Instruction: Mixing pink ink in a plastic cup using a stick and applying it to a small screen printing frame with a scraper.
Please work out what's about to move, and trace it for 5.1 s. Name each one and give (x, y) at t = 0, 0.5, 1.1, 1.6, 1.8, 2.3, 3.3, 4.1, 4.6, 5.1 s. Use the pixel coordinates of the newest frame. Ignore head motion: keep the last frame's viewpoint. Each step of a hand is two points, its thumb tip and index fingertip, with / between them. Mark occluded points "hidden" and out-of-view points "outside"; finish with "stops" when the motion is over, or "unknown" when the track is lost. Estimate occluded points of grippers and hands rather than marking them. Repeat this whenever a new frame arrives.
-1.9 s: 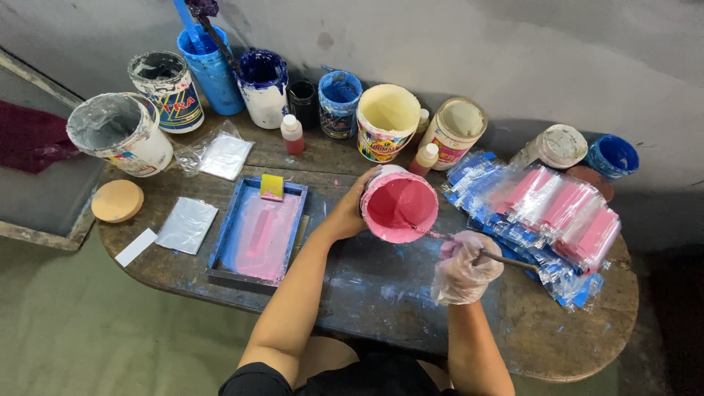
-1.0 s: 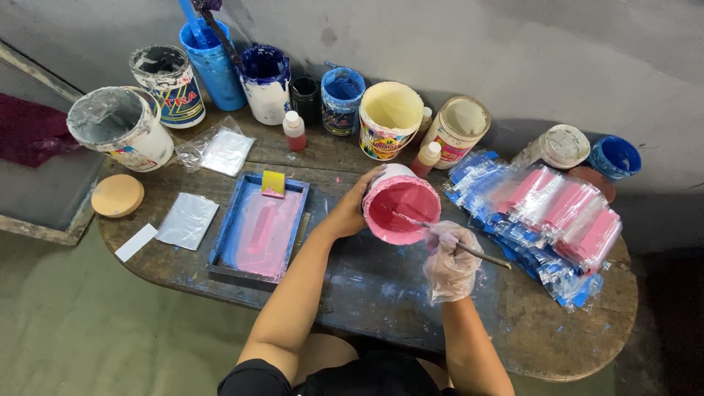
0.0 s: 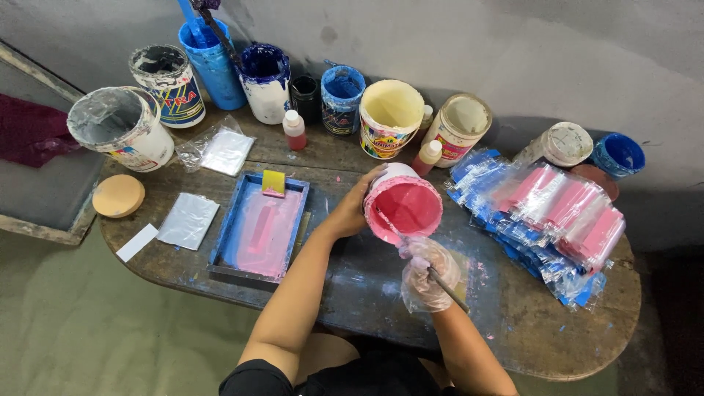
long thin mixing stick: (424, 263) (434, 254) (467, 243) (480, 245) (476, 244) (455, 245) (418, 249) (454, 251) (425, 253) (430, 256)
right hand: (413, 260)/(407, 250) (427, 249)/(416, 251) (466, 240)/(456, 241) (489, 242)/(487, 237) (473, 238)/(460, 236) (456, 246)/(448, 233) (422, 249)/(422, 245) (453, 249)/(443, 238) (417, 249)/(413, 238) (423, 248)/(416, 235)

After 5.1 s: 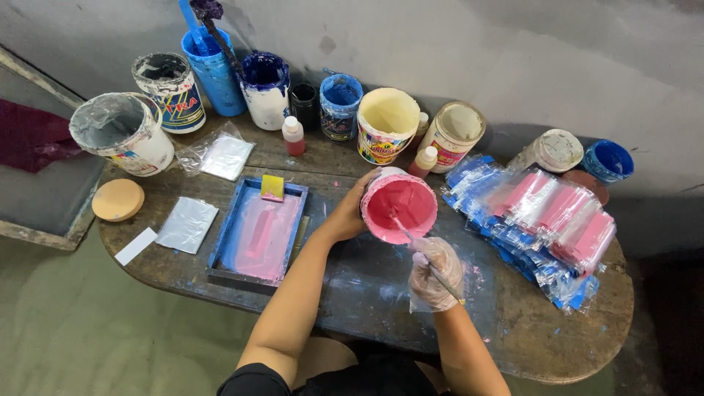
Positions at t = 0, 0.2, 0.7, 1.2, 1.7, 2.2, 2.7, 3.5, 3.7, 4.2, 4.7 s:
long thin mixing stick: (427, 260) (427, 257) (439, 258) (438, 258) (438, 262) (425, 249) (442, 261) (448, 268) (441, 267) (423, 273) (410, 274)
right hand: (419, 251)/(413, 239) (420, 249)/(411, 239) (429, 252)/(426, 244) (428, 253)/(420, 247) (428, 256)/(421, 254) (418, 249)/(412, 238) (440, 253)/(427, 257) (444, 270)/(436, 259) (441, 260)/(429, 261) (424, 267)/(422, 270) (406, 271)/(402, 272)

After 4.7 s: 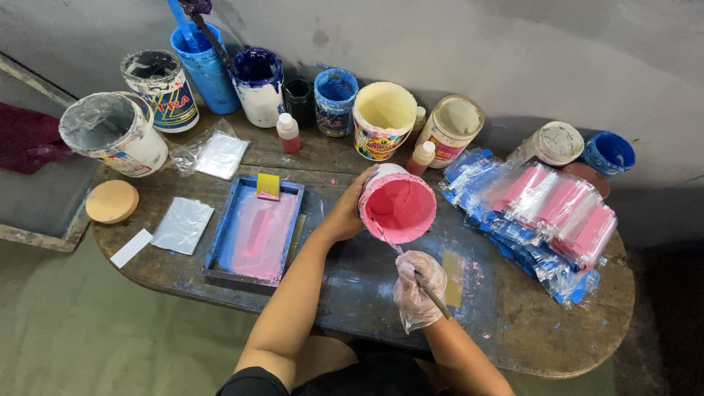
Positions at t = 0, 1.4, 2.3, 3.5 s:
long thin mixing stick: (410, 267) (445, 242) (441, 244) (428, 244)
right hand: (406, 264)/(402, 266) (441, 243)/(426, 233) (432, 239)/(433, 247) (427, 233)/(417, 244)

